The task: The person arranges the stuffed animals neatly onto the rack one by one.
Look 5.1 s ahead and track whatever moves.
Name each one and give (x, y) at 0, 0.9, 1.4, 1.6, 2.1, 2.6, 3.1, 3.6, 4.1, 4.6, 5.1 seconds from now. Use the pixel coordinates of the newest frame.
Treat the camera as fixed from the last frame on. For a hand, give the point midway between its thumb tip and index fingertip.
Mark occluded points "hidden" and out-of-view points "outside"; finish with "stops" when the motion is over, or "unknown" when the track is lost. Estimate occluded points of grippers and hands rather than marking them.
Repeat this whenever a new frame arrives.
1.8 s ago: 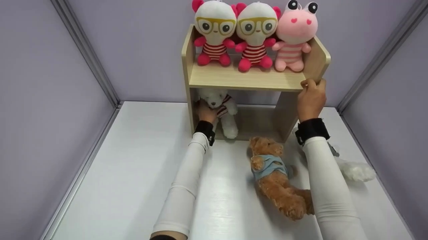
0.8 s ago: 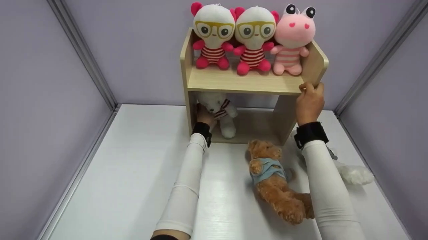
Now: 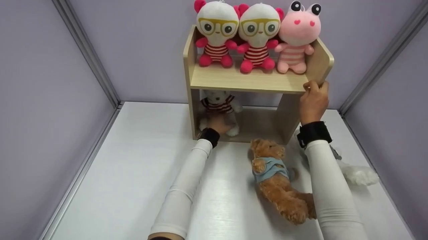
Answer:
left hand: (231, 120) (233, 120) (230, 122) (225, 107) (191, 71) stops
right hand: (307, 87) (307, 87) (307, 87) (307, 87) (307, 88) (307, 88) (307, 88) (307, 92) (301, 105) (277, 152) (272, 158)

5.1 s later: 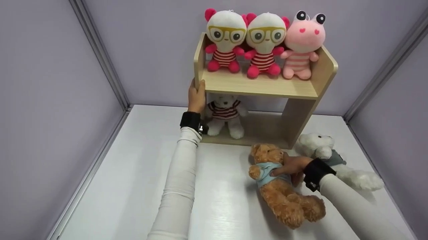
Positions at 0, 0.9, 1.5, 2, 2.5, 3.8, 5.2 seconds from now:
brown teddy bear in blue shirt: (275, 181) (264, 139) (263, 124) (263, 115) (259, 114) stops
right hand: (277, 162) (274, 127) (276, 111) (277, 105) (270, 102) (268, 111) (253, 118)

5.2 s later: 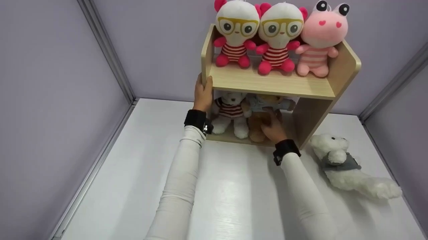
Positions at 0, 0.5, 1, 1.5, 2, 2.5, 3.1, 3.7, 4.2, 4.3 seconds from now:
left hand: (210, 73) (210, 73) (209, 74) (249, 114) (238, 109) (242, 109) (252, 115) (253, 117) (240, 135) (234, 139)
right hand: (262, 116) (263, 116) (260, 119) (259, 124) (259, 130) (258, 130) (273, 134) (348, 157) (347, 164) (347, 166)

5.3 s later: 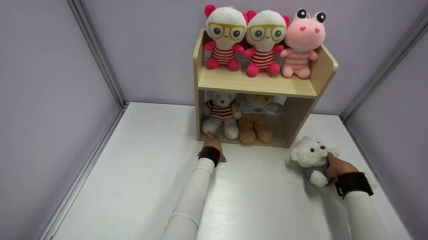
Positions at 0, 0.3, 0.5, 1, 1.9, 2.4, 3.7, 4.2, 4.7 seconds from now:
white teddy bear in gray shirt: (323, 170) (322, 171) (321, 171) (320, 171) (308, 169) (278, 139) (278, 126) (278, 123) (276, 121)
right hand: (327, 165) (326, 167) (323, 168) (321, 170) (307, 157) (280, 138) (280, 126) (280, 125) (272, 126)

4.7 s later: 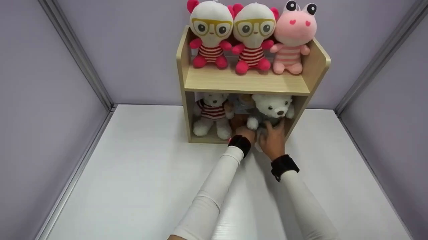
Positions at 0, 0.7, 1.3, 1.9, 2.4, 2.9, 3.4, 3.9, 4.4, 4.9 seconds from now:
right hand: (265, 125) (272, 115) (275, 115) (276, 117) (274, 113) (265, 121) (264, 119) (269, 115) (275, 111) (274, 112)

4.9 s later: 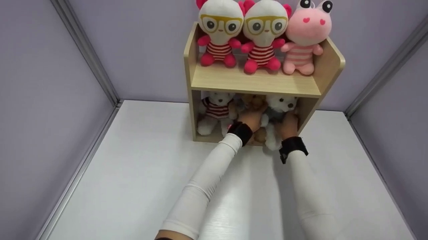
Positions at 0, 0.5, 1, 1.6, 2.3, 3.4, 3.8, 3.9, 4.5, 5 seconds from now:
left hand: (263, 107) (260, 106) (263, 113) (262, 114) (263, 110) (264, 124) (264, 121) (265, 122) (259, 131) (260, 132)
right hand: (282, 113) (281, 118) (277, 115) (267, 109) (262, 117) (277, 99) (269, 121) (266, 125) stops

